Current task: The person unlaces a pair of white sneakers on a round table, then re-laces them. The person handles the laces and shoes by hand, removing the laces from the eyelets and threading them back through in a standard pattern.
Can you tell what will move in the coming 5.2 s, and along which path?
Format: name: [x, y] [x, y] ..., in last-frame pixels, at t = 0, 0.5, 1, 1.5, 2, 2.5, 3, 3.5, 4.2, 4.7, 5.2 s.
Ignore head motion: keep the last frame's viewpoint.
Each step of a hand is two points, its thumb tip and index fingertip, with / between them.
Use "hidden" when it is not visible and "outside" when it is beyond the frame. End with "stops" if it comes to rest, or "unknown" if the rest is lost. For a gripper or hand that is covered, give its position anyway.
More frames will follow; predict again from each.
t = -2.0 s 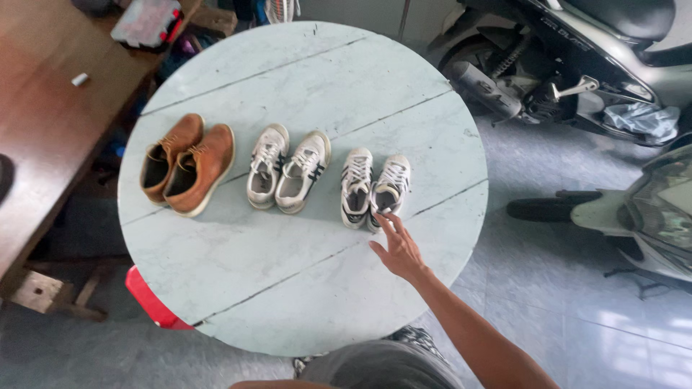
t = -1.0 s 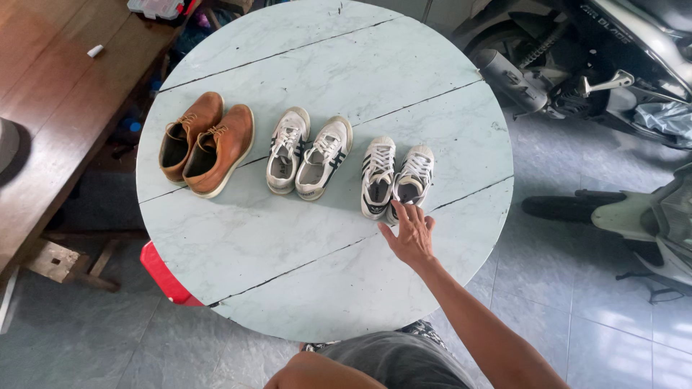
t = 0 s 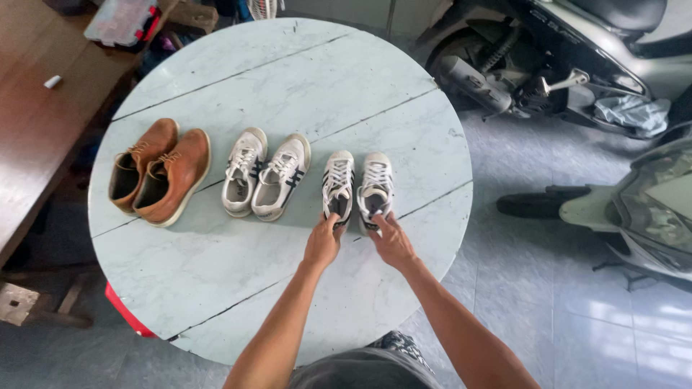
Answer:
white sneaker with black stripes: [376, 192] [368, 209] [362, 230] [356, 232] [351, 231] [354, 234] [353, 232] [351, 236] stops
white sneaker with black stripes: [337, 190] [332, 210] [329, 228] [327, 229] [323, 226] stops
white shoelace: [376, 175] [376, 175] [376, 175] [376, 175] [376, 175] [376, 175] [348, 227] [349, 224] [347, 232] [347, 241] [349, 237]
left hand: [342, 229]/[340, 215] [337, 256]/[332, 248] [332, 281]/[327, 266] [331, 276]/[328, 261] [327, 278]/[322, 267] [354, 251]/[347, 249] [355, 243]/[355, 237] [354, 229]/[358, 230] [360, 235]/[356, 233] [363, 235]/[361, 233] [359, 230]/[357, 229]
right hand: [370, 233]/[373, 218] [366, 257]/[369, 243] [359, 282]/[363, 263] [352, 278]/[359, 267] [346, 278]/[352, 264] [364, 245]/[374, 245] [363, 242]/[373, 244] [376, 229]/[374, 233] [364, 242]/[369, 244] [383, 222]/[379, 234] [367, 251]/[372, 250]

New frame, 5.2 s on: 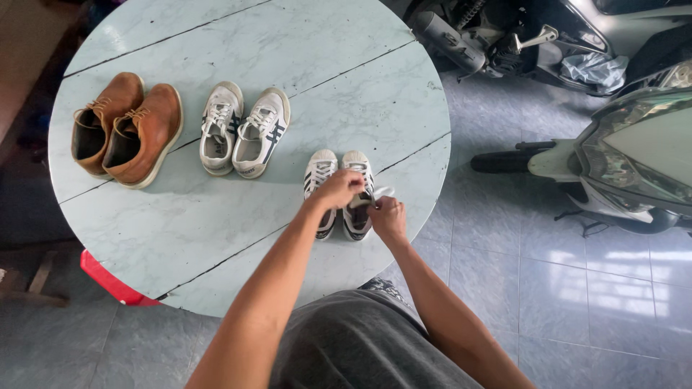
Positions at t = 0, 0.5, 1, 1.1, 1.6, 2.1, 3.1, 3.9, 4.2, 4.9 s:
white sneaker with black stripes: [358, 194] [361, 190] [365, 187] [365, 189] [364, 189] [362, 192] [358, 189] [363, 196] [364, 195] [370, 203]
white shoelace: [362, 182] [367, 176] [369, 168] [369, 170] [371, 170] [364, 174] [356, 173] [362, 181] [362, 180] [360, 190]
left hand: [363, 186]/[361, 185] [370, 185]/[370, 184] [368, 187]/[367, 188] [364, 179]/[364, 182] [362, 173]/[360, 172] [360, 196]/[361, 200] [343, 191]/[334, 184] [347, 199]/[338, 203] [348, 200]/[340, 200] [333, 202]/[331, 206]
right hand: [370, 206]/[375, 206] [371, 204]/[378, 204] [374, 195]/[380, 204] [376, 195]/[381, 204] [376, 195]/[382, 203] [375, 196]/[381, 208] [352, 185]/[354, 193] [364, 186]/[365, 192] [367, 187]/[371, 194] [361, 195]/[363, 206]

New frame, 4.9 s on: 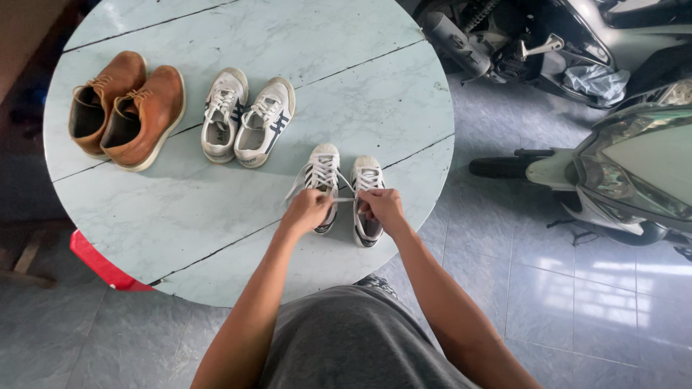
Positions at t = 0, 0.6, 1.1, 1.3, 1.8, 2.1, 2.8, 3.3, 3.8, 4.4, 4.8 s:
left hand: [332, 196]/[329, 200] [353, 203]/[345, 206] [350, 203]/[345, 208] [350, 202]/[345, 209] [358, 205]/[351, 210] [359, 203]/[349, 210] [353, 199]/[348, 200] [353, 190]/[352, 193] [365, 186]/[365, 187] [355, 194]/[359, 190] [320, 170]/[319, 171]
right hand: [360, 192]/[361, 202] [363, 188]/[363, 193] [395, 182]/[390, 189] [399, 184]/[394, 192] [374, 190]/[379, 185] [363, 202]/[362, 200] [403, 201]/[415, 192] [375, 199]/[375, 202] [372, 195]/[375, 199] [373, 196]/[379, 205] [373, 196]/[377, 206]

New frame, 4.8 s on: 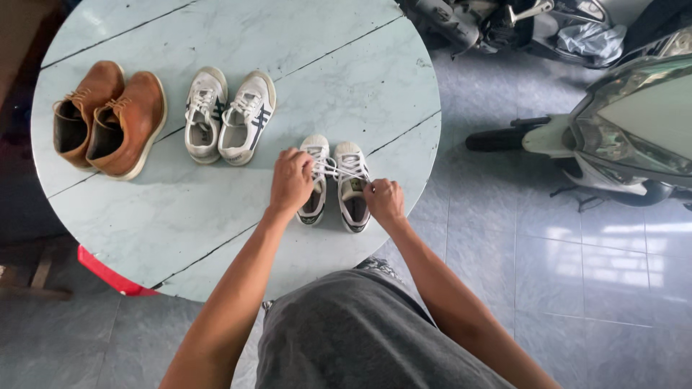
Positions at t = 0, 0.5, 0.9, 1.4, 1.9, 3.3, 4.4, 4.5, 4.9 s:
white shoelace: [342, 169] [346, 165] [345, 165] [346, 178] [346, 163] [357, 170] [351, 167] stops
left hand: [310, 165]/[309, 167] [351, 184]/[356, 183] [352, 189]/[353, 190] [342, 240]/[338, 243] [343, 187]/[334, 186] [336, 183]/[330, 187] [341, 179]/[338, 178] [348, 171]/[350, 171] [351, 177]/[352, 178]
right hand: [368, 187]/[372, 196] [362, 184]/[368, 192] [365, 185]/[370, 192] [368, 186]/[373, 183] [348, 180]/[347, 175] [411, 176]/[413, 174] [365, 184]/[373, 183] [357, 184]/[365, 183] [363, 181]/[364, 182]

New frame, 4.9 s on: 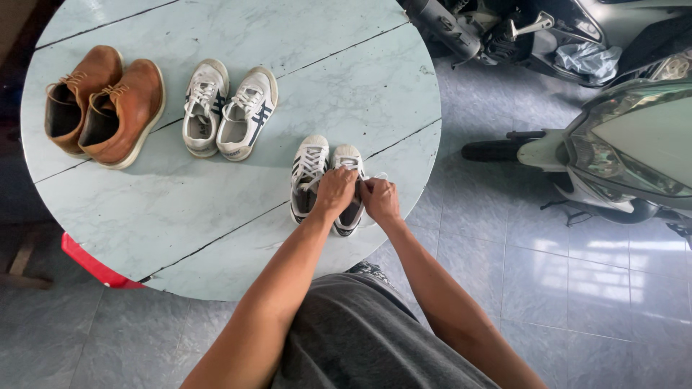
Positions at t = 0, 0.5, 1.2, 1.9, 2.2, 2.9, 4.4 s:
left hand: [350, 178]/[351, 180] [331, 171]/[330, 168] [305, 175]/[313, 173] [355, 177]/[356, 180] [319, 178]/[324, 183] [288, 109]/[286, 109] [344, 184]/[340, 190]
right hand: [363, 183]/[363, 184] [362, 184]/[364, 187] [363, 186]/[367, 193] [363, 185]/[364, 192] [363, 186]/[365, 193] [371, 184]/[372, 188] [349, 182]/[348, 179]

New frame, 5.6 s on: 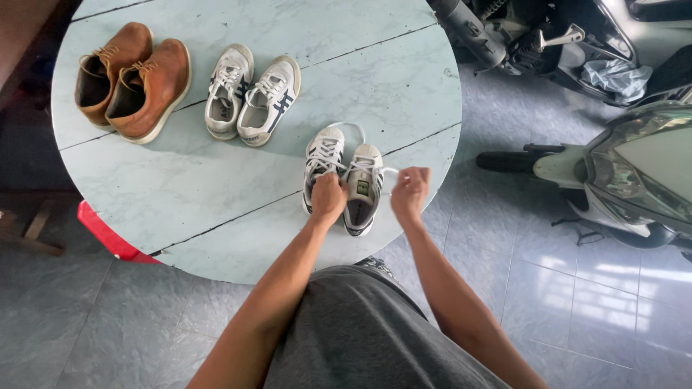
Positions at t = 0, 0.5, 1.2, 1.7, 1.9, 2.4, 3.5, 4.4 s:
white shoelace: [369, 168] [371, 166] [365, 164] [363, 170] [346, 169] [347, 167] [339, 166] [358, 174]
left hand: [346, 181]/[341, 185] [354, 182]/[347, 185] [361, 174]/[366, 175] [348, 172]/[354, 177] [324, 158]/[324, 163] [365, 174]/[366, 176] [362, 176]/[364, 177] [346, 191]/[341, 192]
right hand: [405, 177]/[401, 175] [391, 179]/[401, 176] [387, 182]/[407, 179] [378, 191]/[381, 196] [375, 191]/[378, 195] stops

